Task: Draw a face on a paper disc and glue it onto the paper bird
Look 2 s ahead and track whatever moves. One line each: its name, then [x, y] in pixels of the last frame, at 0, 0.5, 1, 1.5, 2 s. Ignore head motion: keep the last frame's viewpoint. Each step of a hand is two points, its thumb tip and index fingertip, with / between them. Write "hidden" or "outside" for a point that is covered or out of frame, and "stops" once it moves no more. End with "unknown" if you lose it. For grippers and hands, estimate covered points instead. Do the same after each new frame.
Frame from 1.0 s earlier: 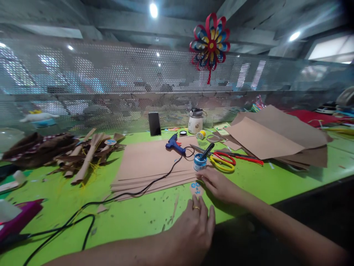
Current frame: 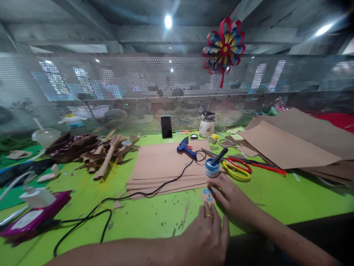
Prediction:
left hand: [225, 240]/[228, 217] [226, 241]/[229, 216] [224, 246]/[229, 216] [222, 246]/[229, 218] [228, 252]/[226, 220]
right hand: [214, 188]/[208, 186] [214, 185]/[213, 182] [222, 199]/[219, 192] [216, 202]/[220, 205] [212, 193]/[216, 197]

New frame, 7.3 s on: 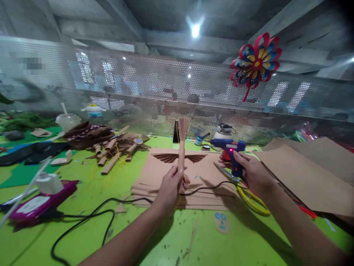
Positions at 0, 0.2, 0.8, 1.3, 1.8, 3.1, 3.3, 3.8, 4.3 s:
blue hot glue gun: [231, 150] [234, 160] [230, 171] [228, 170] [228, 170] [230, 167] [231, 165] [231, 169] [230, 169]
brown paper bird with pleated wings: [181, 157] [186, 158] [191, 162] [192, 162] stops
left hand: [185, 167]/[186, 169] [188, 169]/[190, 172] [192, 172]/[195, 178] [193, 173]/[195, 179] [194, 173]/[196, 180] stops
right hand: [233, 152]/[226, 156] [237, 166]/[226, 169] [234, 180]/[222, 183] [232, 178]/[224, 185] [233, 178]/[227, 188] [236, 173]/[228, 183] [238, 171]/[229, 181] [237, 175]/[227, 185] [236, 174]/[230, 188]

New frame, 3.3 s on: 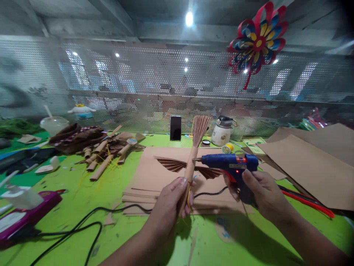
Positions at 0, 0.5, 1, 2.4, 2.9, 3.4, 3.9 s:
blue hot glue gun: [232, 165] [233, 170] [232, 170] [229, 174] [230, 171] [235, 170] [232, 172]
right hand: [241, 172]/[231, 184] [241, 178]/[229, 188] [239, 178]/[233, 193] [236, 184]/[237, 204] [236, 181]/[232, 194] [241, 178]/[238, 195] [239, 183]/[235, 197]

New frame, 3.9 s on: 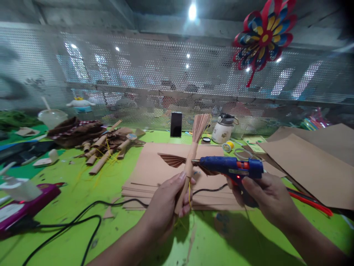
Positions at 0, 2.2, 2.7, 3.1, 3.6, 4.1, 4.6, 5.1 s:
blue hot glue gun: [234, 168] [256, 169] [253, 170] [255, 167] [257, 163] [253, 165] [250, 168] [251, 168]
brown paper bird with pleated wings: [190, 162] [203, 174] [203, 173] [203, 172] [203, 171] [202, 170] [202, 172] [200, 169]
left hand: [186, 175]/[195, 184] [196, 184]/[203, 197] [195, 184]/[203, 198] [196, 183]/[204, 198] [196, 183]/[204, 197] [197, 182]/[202, 196] [199, 183]/[199, 197] [195, 179]/[201, 192]
right hand: [241, 179]/[236, 193] [268, 176]/[256, 188] [265, 175]/[253, 186] unknown

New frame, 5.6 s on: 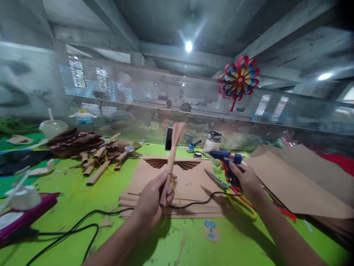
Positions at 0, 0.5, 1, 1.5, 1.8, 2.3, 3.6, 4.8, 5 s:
paper disc with blue face: [211, 230] [211, 230] [211, 230] [211, 230] [212, 229] [210, 231] [199, 187] [196, 184] [195, 185]
blue hot glue gun: [228, 160] [186, 162] [186, 178] [190, 169] stops
brown paper bird with pleated wings: [171, 163] [159, 158] [166, 163] [170, 164] [170, 164] [170, 163] [185, 174] [192, 182] [192, 183]
left hand: [169, 172]/[176, 178] [160, 166]/[165, 171] [167, 171]/[171, 175] [170, 172]/[175, 175] [169, 172]/[175, 175] [170, 173]/[175, 175] [189, 186]/[186, 190] [195, 191]/[193, 202] [195, 190]/[192, 201]
right hand: [229, 164]/[224, 170] [188, 164]/[187, 164] [196, 175]/[191, 173] [218, 208]/[219, 212] [216, 238]/[214, 225] [218, 242]/[213, 225] [204, 188]/[204, 184] [203, 184]/[201, 182] [202, 185]/[201, 186]

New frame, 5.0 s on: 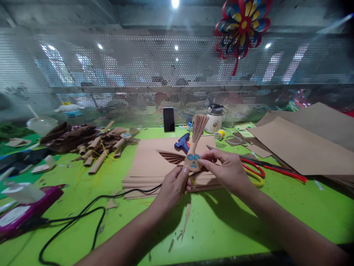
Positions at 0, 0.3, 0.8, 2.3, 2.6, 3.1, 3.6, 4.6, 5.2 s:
right hand: [200, 161]/[200, 162] [202, 159]/[202, 162] [200, 160]/[202, 166] [201, 159]/[204, 167] [200, 157]/[200, 163] [197, 162]/[199, 167] [197, 161]/[201, 167] [197, 162]/[202, 168] [198, 160]/[203, 162]

